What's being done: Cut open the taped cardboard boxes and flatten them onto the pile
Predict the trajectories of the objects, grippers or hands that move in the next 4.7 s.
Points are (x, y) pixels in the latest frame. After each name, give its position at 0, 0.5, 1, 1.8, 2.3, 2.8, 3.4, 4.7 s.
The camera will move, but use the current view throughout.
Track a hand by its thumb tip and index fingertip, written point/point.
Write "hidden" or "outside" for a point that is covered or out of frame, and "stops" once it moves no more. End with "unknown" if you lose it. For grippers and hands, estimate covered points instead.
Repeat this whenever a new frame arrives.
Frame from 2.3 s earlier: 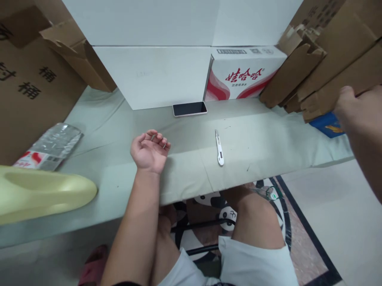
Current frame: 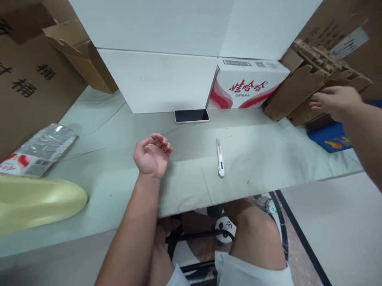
small brown cardboard box: (82, 57) (82, 57) (82, 57) (78, 112) (167, 181) (203, 168) (201, 177) (204, 168)
left hand: (149, 136)/(158, 139) (122, 147)/(134, 147) (103, 151)/(116, 151) unknown

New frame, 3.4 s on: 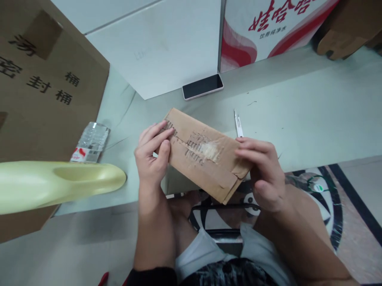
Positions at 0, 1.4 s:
small brown cardboard box: (204, 156) (211, 145)
left hand: (168, 140)/(173, 131) (203, 157)/(205, 136)
right hand: (258, 183)/(233, 154) (254, 150)/(238, 134)

